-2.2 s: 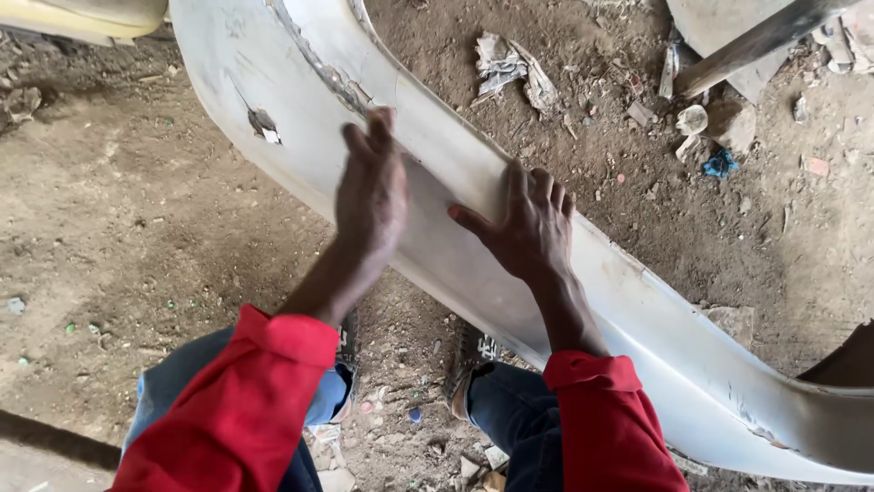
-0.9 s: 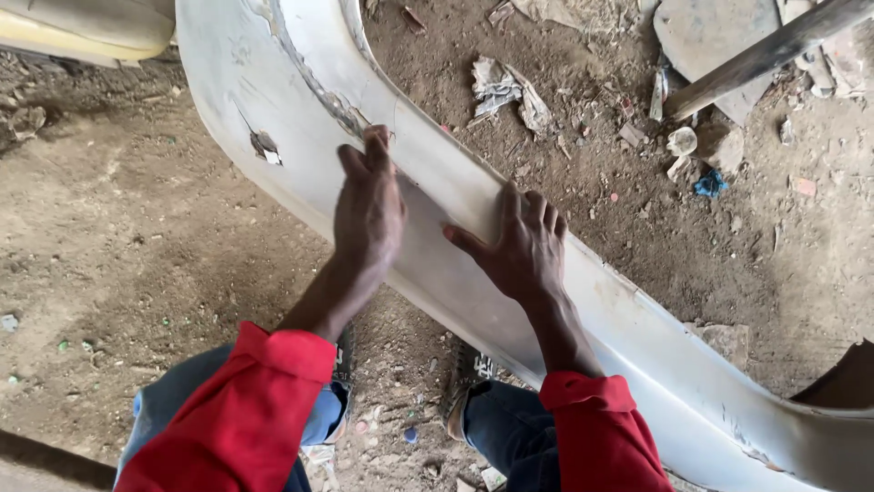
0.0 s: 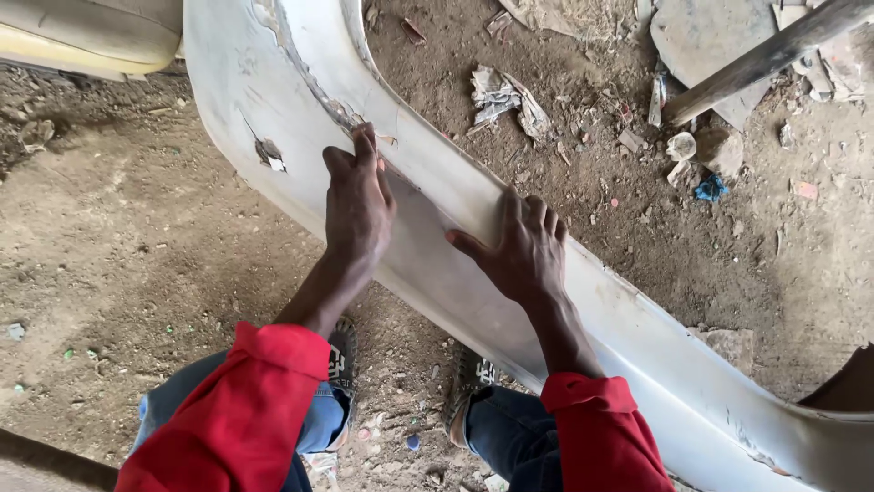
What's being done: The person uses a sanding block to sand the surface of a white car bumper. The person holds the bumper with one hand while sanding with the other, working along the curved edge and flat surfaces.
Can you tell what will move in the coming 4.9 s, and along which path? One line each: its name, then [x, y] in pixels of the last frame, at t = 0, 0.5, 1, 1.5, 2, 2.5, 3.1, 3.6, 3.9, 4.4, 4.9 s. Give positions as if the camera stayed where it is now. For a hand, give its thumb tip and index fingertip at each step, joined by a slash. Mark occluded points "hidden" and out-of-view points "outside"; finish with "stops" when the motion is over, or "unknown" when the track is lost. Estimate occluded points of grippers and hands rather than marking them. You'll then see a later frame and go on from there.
small reddish-brown sanding block: [366, 138] [357, 137] [362, 146] [383, 161] [387, 160] [370, 144] [350, 140] [377, 160] [350, 139] [377, 155] [384, 169]
left hand: [383, 172]/[363, 137] [373, 167]/[354, 131] [392, 173]/[367, 159] [394, 192]/[378, 152] [406, 186]/[386, 152] [385, 167]/[364, 139] [366, 172]/[367, 161] [395, 186]/[390, 169] [369, 159]/[351, 130] [394, 181]/[374, 149] [402, 198]/[380, 169]

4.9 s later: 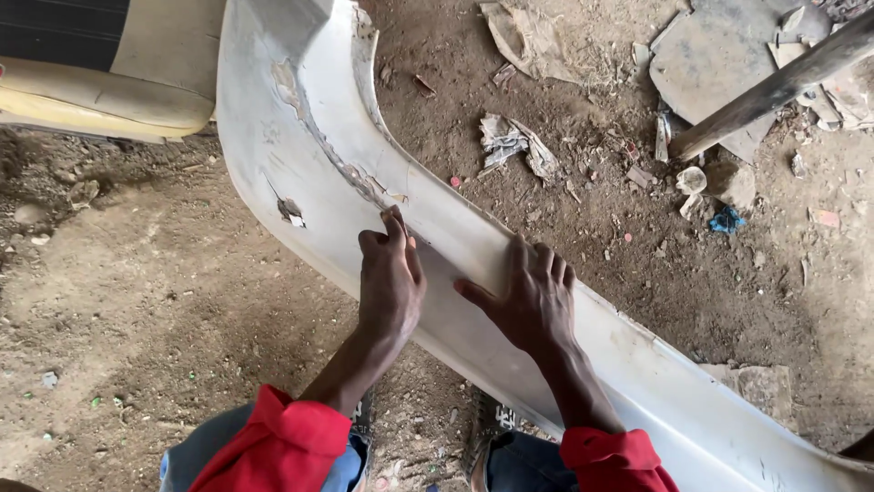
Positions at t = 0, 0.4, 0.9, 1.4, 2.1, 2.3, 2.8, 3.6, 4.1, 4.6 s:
small reddish-brown sanding block: [396, 220] [392, 219] [327, 178] [351, 189] [342, 187] [344, 186] [354, 189] [357, 187] stops
left hand: [413, 246]/[392, 220] [412, 242]/[392, 217] [336, 195]/[323, 175] [344, 196]/[352, 184] [344, 202]/[337, 188] [343, 201]/[343, 185] [352, 203]/[354, 188] [355, 204]/[361, 190] [358, 204]/[363, 192] [360, 209]/[362, 196]

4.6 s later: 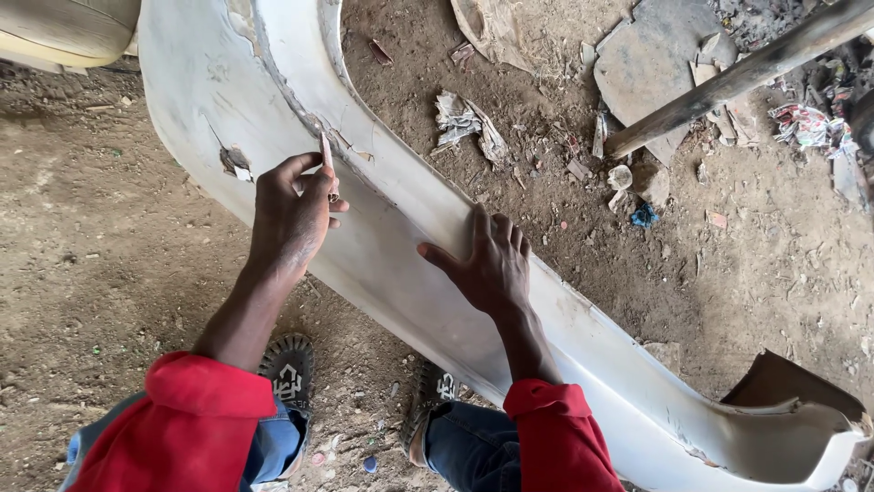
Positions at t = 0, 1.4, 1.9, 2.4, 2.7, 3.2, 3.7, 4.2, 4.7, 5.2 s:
small reddish-brown sanding block: [326, 153] [324, 162] [342, 169] [342, 169] [345, 169] [345, 168] [347, 167] [356, 181] [355, 173] [350, 171]
left hand: [327, 171]/[327, 158] [327, 181]/[304, 160] [349, 192]/[341, 171] [349, 197]/[340, 171] [356, 194]/[343, 171] [358, 195]/[340, 170] [362, 199]/[348, 172] [370, 208]/[359, 189] [373, 199]/[356, 171] [369, 198]/[350, 172]

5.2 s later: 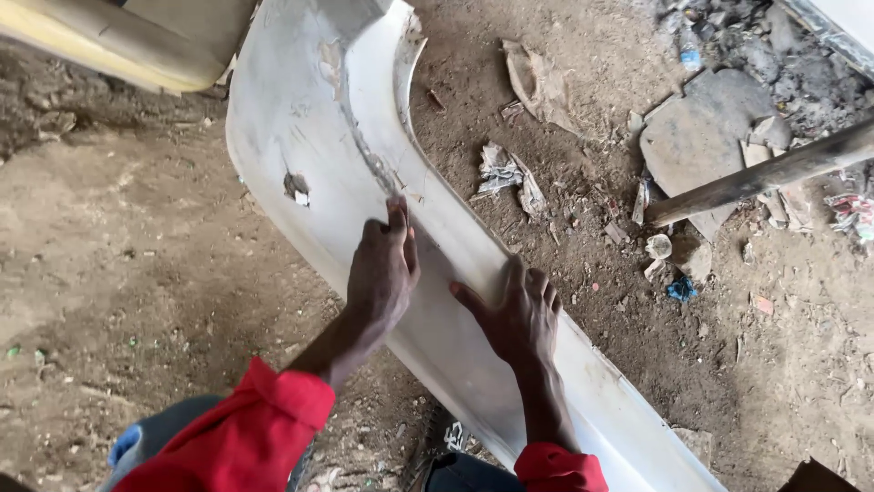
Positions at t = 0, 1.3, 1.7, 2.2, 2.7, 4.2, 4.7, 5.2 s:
small reddish-brown sanding block: [397, 209] [388, 190] [385, 185] [389, 196] [408, 215] [382, 182] [392, 193] [391, 193]
left hand: [411, 236]/[397, 209] [400, 209]/[390, 191] [396, 203]/[386, 188] [403, 214]/[398, 207] [422, 237]/[409, 216] [395, 201]/[389, 188] [404, 212]/[404, 209] [405, 214]/[400, 201]

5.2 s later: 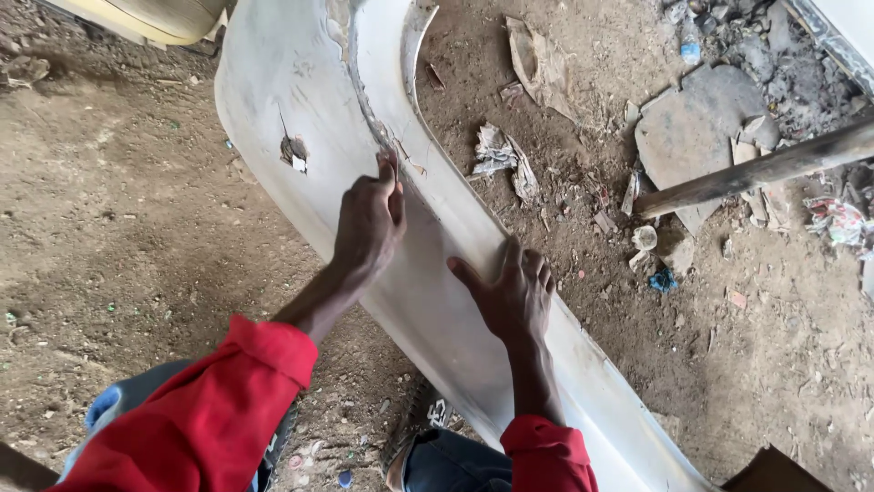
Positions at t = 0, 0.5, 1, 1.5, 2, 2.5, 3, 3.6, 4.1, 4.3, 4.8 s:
small reddish-brown sanding block: [389, 165] [399, 174] [400, 179] [400, 172] [375, 147] [383, 153] [398, 175] [394, 181] [390, 171] [405, 195] [400, 190]
left hand: [403, 188]/[398, 174] [411, 202]/[409, 193] [413, 204]/[405, 188] [415, 200]/[408, 184] [388, 173]/[382, 156] [394, 180]/[389, 168] [410, 205]/[405, 187] [405, 211]/[402, 195] [399, 193]/[393, 172] [413, 219]/[406, 204] [408, 211]/[398, 180]

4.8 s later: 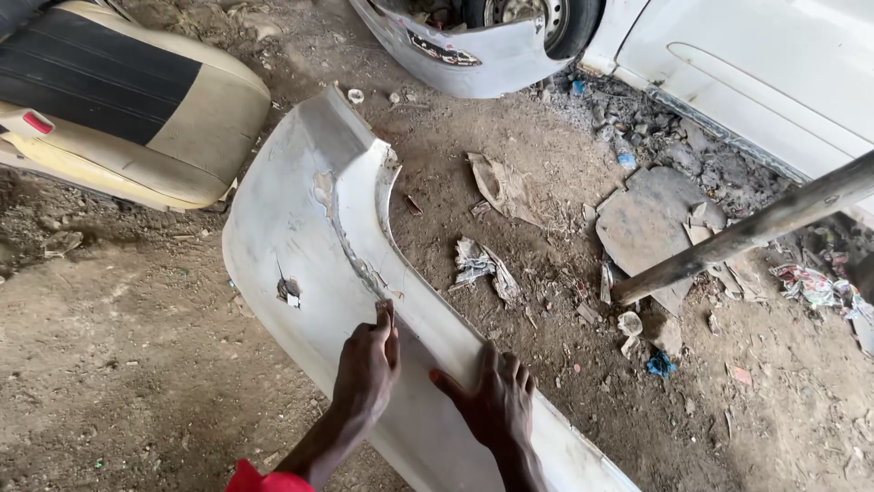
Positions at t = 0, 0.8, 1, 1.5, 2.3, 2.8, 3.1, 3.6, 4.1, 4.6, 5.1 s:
small reddish-brown sanding block: [385, 312] [389, 310] [381, 297] [370, 291] [373, 283] [370, 285] [380, 299] [365, 286] [363, 280] [360, 277] [356, 277]
left hand: [393, 329]/[383, 303] [396, 328]/[385, 305] [388, 317]/[382, 307] [385, 314]/[380, 302] [379, 307]/[374, 292] [380, 308]/[374, 293] [388, 319]/[382, 304] [380, 306]/[374, 296] [379, 303]/[377, 296] [372, 298]/[368, 287] [367, 300]/[364, 291]

